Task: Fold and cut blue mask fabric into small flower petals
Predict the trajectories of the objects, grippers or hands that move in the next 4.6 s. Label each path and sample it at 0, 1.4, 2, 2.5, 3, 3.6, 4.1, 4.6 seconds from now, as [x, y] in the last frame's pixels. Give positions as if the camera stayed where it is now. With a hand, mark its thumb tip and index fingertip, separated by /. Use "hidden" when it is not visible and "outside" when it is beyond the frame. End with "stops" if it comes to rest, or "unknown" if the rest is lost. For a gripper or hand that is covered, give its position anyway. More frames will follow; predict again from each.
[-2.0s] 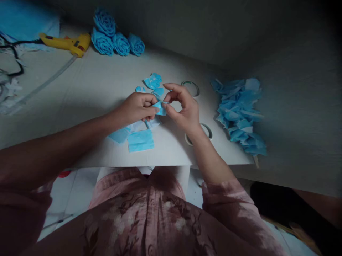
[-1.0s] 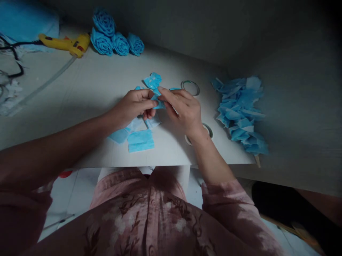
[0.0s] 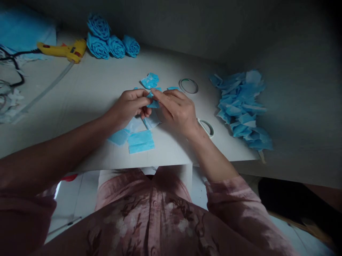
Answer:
small folded blue fabric petal: [153, 102] [154, 98] [157, 102] [156, 103] [154, 104] [154, 100] [154, 102] [161, 110]
left hand: [155, 101]/[150, 104] [155, 99]/[148, 103] [156, 103]/[152, 109] [154, 101]/[152, 107] [153, 104]/[151, 106] [153, 102]/[150, 104] [152, 104]/[151, 107] [160, 112]/[156, 112]
right hand: [161, 102]/[148, 92] [162, 96]/[164, 101] [159, 101]/[166, 104] [157, 102]/[165, 98] [166, 94]/[166, 79] [197, 106]/[190, 104] [192, 105]/[188, 105] [181, 106]/[180, 107]

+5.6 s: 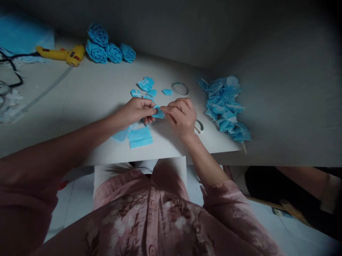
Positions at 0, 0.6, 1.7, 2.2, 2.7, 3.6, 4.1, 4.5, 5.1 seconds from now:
small folded blue fabric petal: [158, 113] [158, 113] [158, 107] [153, 103] [154, 103] [159, 110] [159, 111] [156, 111] [158, 104]
left hand: [159, 113]/[155, 114] [159, 114]/[155, 115] [160, 108]/[156, 110] [155, 105]/[151, 107] [156, 105]/[153, 107] [164, 113]/[155, 117] [162, 114]/[153, 118] [160, 111]/[154, 114] [160, 107]/[155, 110]
right hand: [165, 108]/[159, 111] [168, 108]/[159, 98] [157, 111]/[158, 95] [185, 112]/[181, 108] [183, 110]/[179, 110] [173, 109]/[166, 111] [167, 111]/[161, 115] [166, 113]/[157, 111] [159, 106]/[158, 92]

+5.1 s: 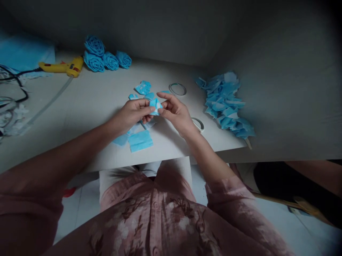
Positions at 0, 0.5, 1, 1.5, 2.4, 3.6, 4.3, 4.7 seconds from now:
small folded blue fabric petal: [156, 107] [155, 110] [156, 105] [163, 107] [158, 102] [158, 102] [158, 100] [157, 98]
white-handled scissors: [193, 125] [193, 125] [193, 125] [193, 125] [186, 122] [197, 111] stops
thin white tape roll: [177, 89] [177, 89] [177, 89] [177, 89] [177, 89] [174, 88] [170, 86] [170, 86]
left hand: [157, 110]/[152, 113] [156, 116]/[150, 117] [154, 107]/[150, 111] [136, 89]/[139, 89] [124, 87]/[124, 89] [124, 92]/[130, 91] [126, 92]/[131, 87] [125, 93]/[131, 89]
right hand: [156, 109]/[154, 94] [157, 104]/[154, 94] [161, 94]/[157, 88] [164, 97]/[160, 95] [189, 131]/[190, 119] [173, 93]/[168, 91] [160, 100]/[158, 101] [153, 101]/[146, 99]

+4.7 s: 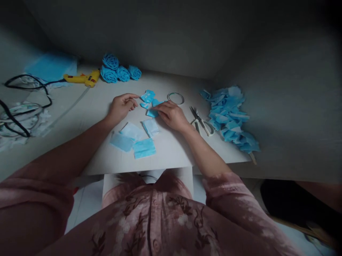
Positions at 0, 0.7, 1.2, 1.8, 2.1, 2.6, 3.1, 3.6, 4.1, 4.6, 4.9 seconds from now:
white and blue mask fabric piece: [151, 127] [148, 128] [151, 117] [152, 113] [149, 117] [149, 116] [151, 115] [151, 115] [151, 115] [153, 117] [157, 110]
left hand: [134, 103]/[139, 99] [142, 103]/[147, 102] [153, 116]/[155, 105] [150, 110]/[152, 95] [152, 111]/[153, 110] [150, 108]/[149, 111] [148, 102]/[149, 107] [148, 103]/[148, 108] [150, 108]/[147, 107] [152, 109]/[149, 110] [146, 99]/[147, 106]
right hand: [159, 111]/[152, 109] [151, 124]/[152, 124] [154, 113]/[156, 113] [154, 110]/[154, 96] [153, 114]/[151, 98] [154, 113]/[151, 98] [157, 112]/[153, 99] [156, 112]/[152, 99] [157, 111]/[152, 100] [154, 111]/[156, 114] [160, 106]/[161, 109]

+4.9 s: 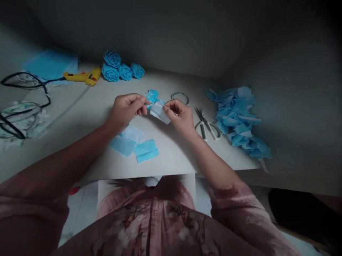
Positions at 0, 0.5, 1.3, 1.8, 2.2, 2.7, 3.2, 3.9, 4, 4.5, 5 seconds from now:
white and blue mask fabric piece: [160, 112] [159, 112] [149, 102] [151, 105] [151, 105] [153, 106] [153, 105] [161, 103] [161, 104] [151, 101] [151, 104]
left hand: [148, 99]/[149, 107] [152, 109]/[153, 102] [153, 102]/[149, 108] [156, 105]/[153, 110] [153, 107]/[150, 111] [155, 102]/[154, 109] [153, 110]/[151, 103] [155, 103]/[155, 98] [160, 109]/[157, 111] [151, 102]/[150, 106] [153, 105]/[150, 109]
right hand: [164, 107]/[164, 111] [161, 110]/[158, 112] [165, 106]/[162, 97] [159, 111]/[158, 111] [159, 110]/[160, 112] [160, 108]/[163, 102] [161, 108]/[161, 95] [160, 108]/[163, 90] [159, 107]/[163, 89] [157, 111]/[159, 92] [159, 115]/[151, 106]

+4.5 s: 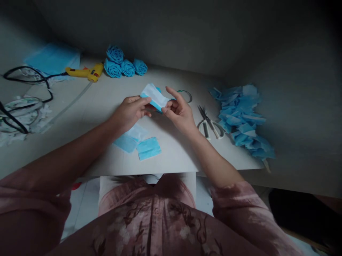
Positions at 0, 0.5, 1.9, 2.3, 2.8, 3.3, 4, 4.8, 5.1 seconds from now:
white and blue mask fabric piece: [155, 97] [155, 101] [160, 122] [154, 128] stops
thin white tape roll: [184, 96] [184, 96] [184, 96] [183, 97] [194, 88] [203, 84] [190, 100] [181, 108] [179, 105]
left hand: [154, 99]/[153, 103] [156, 102]/[153, 106] [159, 116]/[161, 104] [147, 99]/[152, 91] [145, 99]/[152, 94] [176, 112]/[180, 111] [177, 93]/[177, 99] [170, 105]/[174, 108] [170, 110]/[178, 103]
right hand: [160, 108]/[162, 89] [161, 112]/[154, 103] [199, 85]/[194, 82] [187, 103]/[185, 102] [191, 93]/[188, 94] [206, 80]/[200, 88] [203, 75]/[193, 90] [194, 88]/[187, 100] [186, 85]/[184, 99]

